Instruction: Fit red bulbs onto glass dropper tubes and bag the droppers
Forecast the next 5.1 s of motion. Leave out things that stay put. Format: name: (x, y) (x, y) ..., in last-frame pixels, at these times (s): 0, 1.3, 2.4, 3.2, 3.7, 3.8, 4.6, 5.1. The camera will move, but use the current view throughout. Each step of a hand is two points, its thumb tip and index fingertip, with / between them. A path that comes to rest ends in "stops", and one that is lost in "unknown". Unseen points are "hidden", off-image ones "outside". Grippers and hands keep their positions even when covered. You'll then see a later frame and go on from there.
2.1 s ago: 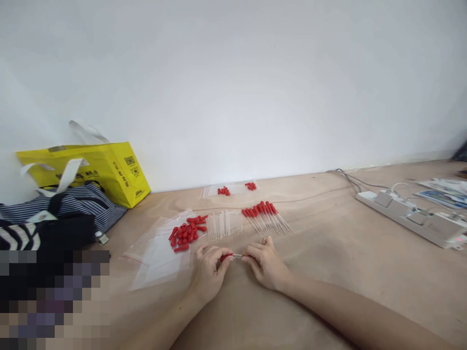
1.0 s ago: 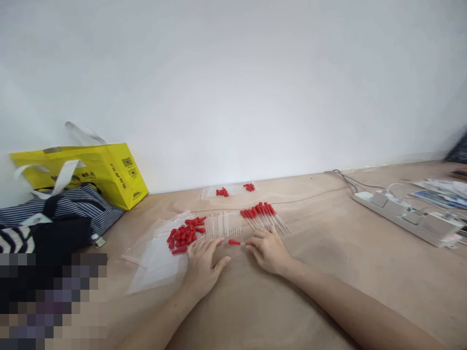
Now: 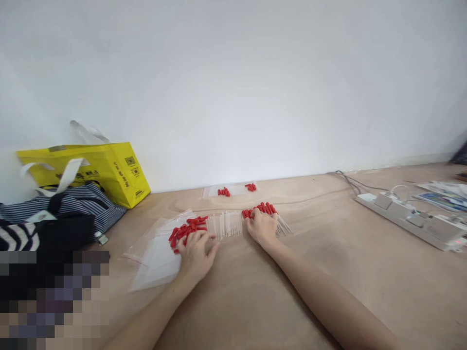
red rubber bulb: hidden (221, 259) (229, 249) (230, 262) (230, 248) (243, 220) (244, 214) (244, 214)
glass dropper tube: hidden (254, 248) (245, 249) (243, 260) (247, 250) (253, 228) hidden hidden
left hand: (216, 242)/(215, 239) (213, 264)/(225, 253) (230, 251)/(235, 251) (234, 262)/(235, 267) (228, 254)/(228, 240) (223, 250)/(222, 235) (214, 236)/(213, 235) (204, 217)/(202, 220)
right hand: (250, 218)/(253, 218) (257, 252)/(259, 248) (248, 250)/(243, 254) (246, 259)/(241, 264) (250, 248)/(249, 250) (258, 233)/(254, 232) (245, 220)/(247, 224) (244, 221)/(246, 224)

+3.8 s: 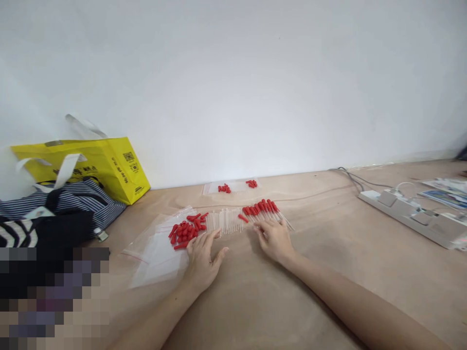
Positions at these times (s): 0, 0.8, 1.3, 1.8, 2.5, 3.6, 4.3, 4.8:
red rubber bulb: hidden hidden (199, 211) (199, 217) (229, 249) (232, 262) (230, 264) (229, 255)
glass dropper tube: hidden hidden hidden (246, 226) (246, 246) (246, 258) (244, 261) (243, 256)
left hand: (223, 248)/(222, 233) (213, 233)/(213, 232) (204, 214)/(202, 217) (206, 213)/(207, 212) (230, 251)/(233, 251) (235, 262)/(237, 267) (236, 262)/(238, 269) (230, 257)/(234, 253)
right hand: (258, 230)/(254, 229) (245, 218)/(247, 221) (244, 218)/(246, 221) (251, 230)/(250, 233) (254, 249)/(246, 251) (254, 256)/(249, 260) (247, 258)/(247, 266) (246, 257)/(247, 258)

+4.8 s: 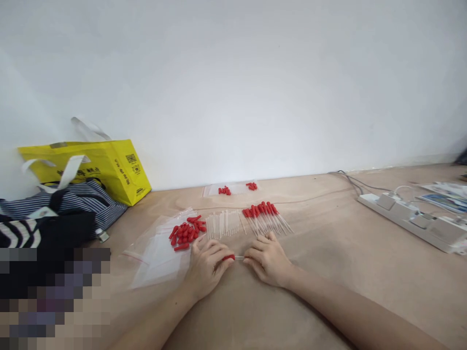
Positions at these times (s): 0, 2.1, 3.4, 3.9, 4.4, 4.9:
red rubber bulb: (229, 257) (245, 213) stops
glass dropper tube: (243, 258) hidden (253, 226) stops
red rubber bulb: hidden (201, 222) (229, 248) (230, 254) stops
glass dropper tube: hidden (255, 234) (242, 248) (242, 254) stops
left hand: (231, 259)/(234, 255) (207, 219)/(208, 220) (228, 249)/(232, 248) (231, 255)/(233, 257) stops
right hand: (246, 258)/(247, 260) (263, 236)/(261, 241) (245, 248)/(244, 253) (246, 253)/(245, 259) (243, 256)/(242, 261) (242, 255)/(239, 258)

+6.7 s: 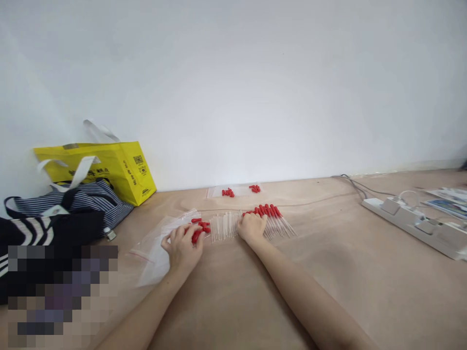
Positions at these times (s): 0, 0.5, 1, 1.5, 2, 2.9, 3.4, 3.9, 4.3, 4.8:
red rubber bulb: hidden hidden (185, 231) (235, 261) (236, 258) (231, 249) (233, 257) (234, 255) (247, 215) (244, 217)
glass dropper tube: hidden (238, 216) (251, 253) (250, 252) (250, 249) (247, 251) (248, 255) (247, 255) hidden hidden
left hand: (200, 233)/(200, 231) (188, 230)/(188, 227) (194, 228)/(194, 228) (227, 266)/(236, 252) (238, 261)/(241, 253) (234, 249)/(236, 251) (236, 258)/(238, 260) (237, 257)/(239, 258) (211, 236)/(210, 227) (196, 233)/(195, 228)
right hand: (242, 220)/(244, 222) (242, 221)/(245, 226) (263, 253)/(264, 256) (252, 253)/(256, 252) (253, 252)/(257, 249) (252, 251)/(251, 258) (254, 254)/(252, 260) (248, 258)/(249, 260) (254, 224)/(254, 225) (248, 222)/(252, 222)

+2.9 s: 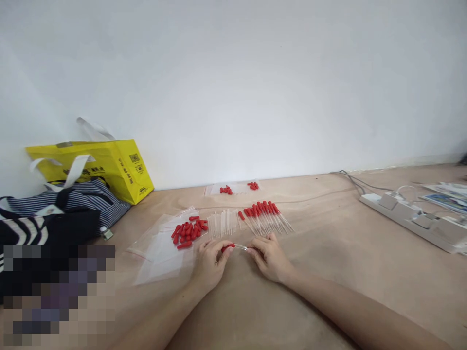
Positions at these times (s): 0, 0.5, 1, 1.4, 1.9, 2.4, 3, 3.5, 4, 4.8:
red rubber bulb: (228, 247) (231, 254) (232, 252) (245, 212) (241, 215) hidden hidden (240, 219) stops
glass dropper tube: (244, 248) (246, 253) (245, 253) hidden hidden hidden hidden (251, 231) stops
red rubber bulb: hidden hidden hidden hidden hidden hidden hidden hidden (226, 261) (228, 251)
glass dropper tube: hidden hidden hidden hidden hidden hidden (245, 223) (245, 254) (248, 252) (244, 252)
left hand: (232, 246)/(234, 248) (234, 255)/(236, 257) (235, 254)/(237, 255) (208, 234)/(207, 225) (194, 231)/(192, 226) (200, 228)/(198, 226) (198, 219)/(199, 221) (199, 215)/(201, 218) (224, 266)/(227, 261) (229, 254)/(232, 255)
right hand: (249, 248)/(249, 255) (251, 251)/(250, 258) (246, 255)/(246, 258) (252, 222)/(252, 222) (246, 220)/(250, 220) (243, 221)/(242, 224) (257, 228)/(256, 229) (257, 255)/(260, 254) (252, 251)/(255, 253) (250, 256)/(243, 259)

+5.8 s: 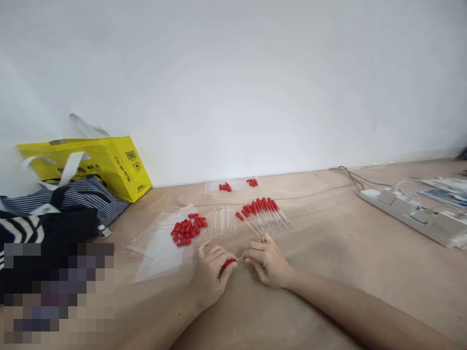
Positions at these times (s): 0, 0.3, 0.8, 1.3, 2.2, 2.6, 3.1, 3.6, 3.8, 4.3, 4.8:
red rubber bulb: (229, 262) (229, 255) (242, 214) (242, 209) (242, 212) stops
glass dropper tube: (244, 259) (242, 255) hidden hidden hidden (248, 228) stops
red rubber bulb: hidden hidden hidden hidden hidden (218, 245) (227, 252) (227, 250) (227, 253) (230, 261) (234, 233)
glass dropper tube: hidden hidden hidden hidden (239, 212) (256, 238) (249, 249) (243, 252) (243, 255) (245, 259) (248, 239)
left hand: (234, 262)/(235, 266) (232, 256)/(235, 258) (215, 246)/(216, 236) (216, 248)/(219, 241) (198, 226)/(197, 226) (219, 244)/(222, 247) (227, 255)/(231, 255) (230, 252)/(233, 254) (230, 253)/(232, 257) (234, 262)/(236, 265) (222, 244)/(224, 234)
right hand: (249, 258)/(243, 263) (245, 258)/(242, 260) (248, 221)/(249, 225) (245, 217)/(248, 215) (239, 219)/(242, 222) (264, 241)/(258, 244) (255, 252)/(252, 256) (250, 258)/(246, 262) (250, 260)/(246, 264) (251, 259)/(246, 264) (251, 239)/(249, 242)

